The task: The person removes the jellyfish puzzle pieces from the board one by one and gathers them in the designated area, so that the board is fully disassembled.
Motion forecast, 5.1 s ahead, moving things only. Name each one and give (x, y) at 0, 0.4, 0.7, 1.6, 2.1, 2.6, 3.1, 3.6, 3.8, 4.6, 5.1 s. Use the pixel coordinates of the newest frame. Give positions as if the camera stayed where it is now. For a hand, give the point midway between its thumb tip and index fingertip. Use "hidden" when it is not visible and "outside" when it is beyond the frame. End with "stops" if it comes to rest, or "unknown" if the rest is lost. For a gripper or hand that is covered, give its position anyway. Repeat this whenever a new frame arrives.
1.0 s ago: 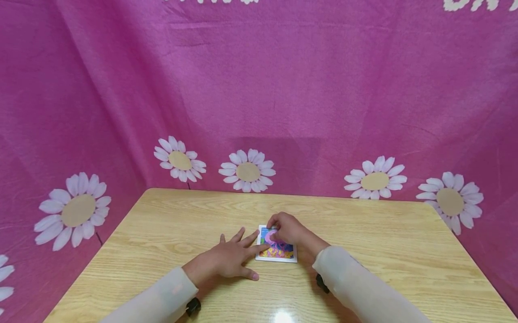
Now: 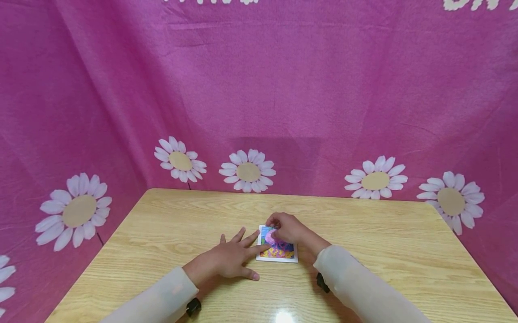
blue and pink corner puzzle piece: (267, 231) (267, 232) (266, 232) (266, 230) (268, 229) (275, 228) (287, 227) (300, 229) (303, 229) stops
right hand: (273, 229) (274, 228) (273, 227) (271, 225) (272, 223) (280, 221) (291, 221) (304, 222) (307, 223) stops

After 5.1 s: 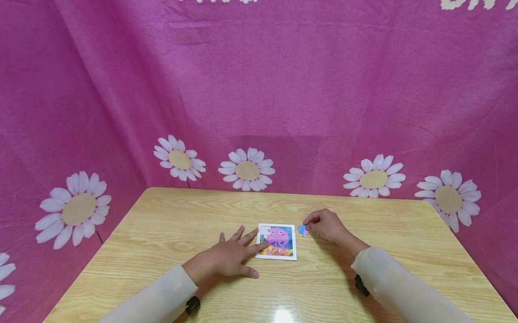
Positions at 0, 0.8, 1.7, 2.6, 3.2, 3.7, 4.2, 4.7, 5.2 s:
pink puzzle piece with jellyfish eyes: (277, 232) (277, 232) (277, 232) (275, 231) (276, 231) (276, 230) (276, 229) (280, 227) (291, 225)
right hand: (306, 224) (298, 219) (281, 226) (281, 229) (280, 228) (281, 226) (281, 225) (285, 222) (295, 220)

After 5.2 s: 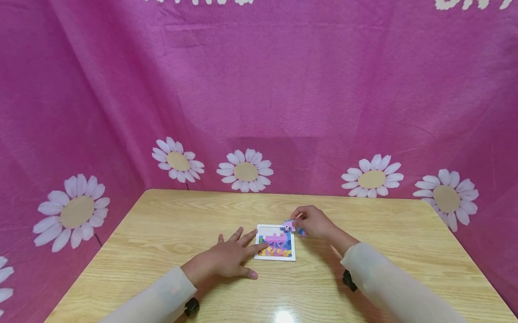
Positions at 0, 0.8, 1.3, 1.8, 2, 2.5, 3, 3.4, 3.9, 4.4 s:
pink puzzle piece with jellyfish eyes: (290, 225) (309, 227) (317, 229) stops
right hand: (294, 220) (312, 221) (319, 223) (321, 225) (321, 225) (321, 226) (321, 226) (321, 226) (319, 223) (307, 221)

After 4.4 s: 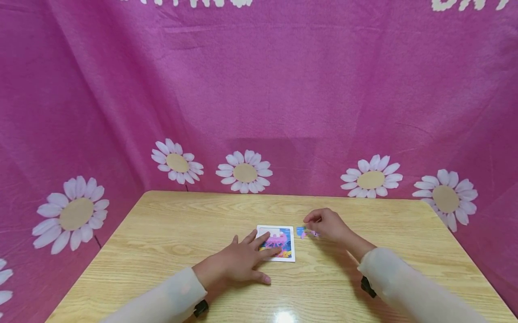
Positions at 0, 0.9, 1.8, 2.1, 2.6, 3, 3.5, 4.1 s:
right hand: (306, 222) (285, 233) (285, 235) (285, 235) (285, 233) (285, 228) (285, 225) (292, 224)

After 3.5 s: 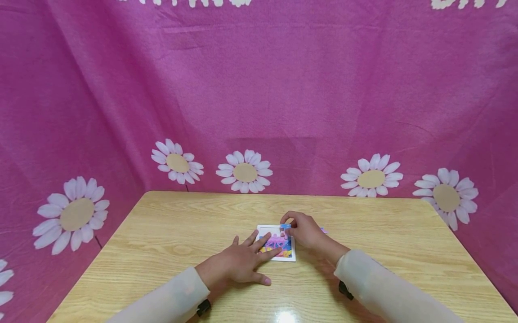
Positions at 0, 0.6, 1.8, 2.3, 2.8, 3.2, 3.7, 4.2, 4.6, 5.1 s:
blue and pink corner puzzle piece: (285, 229) (292, 228) (321, 226) (331, 228) (333, 231) stops
right hand: (286, 225) (293, 223) (320, 222) (330, 225) (331, 226) (332, 226) (332, 226) (325, 222) (312, 223) (294, 224)

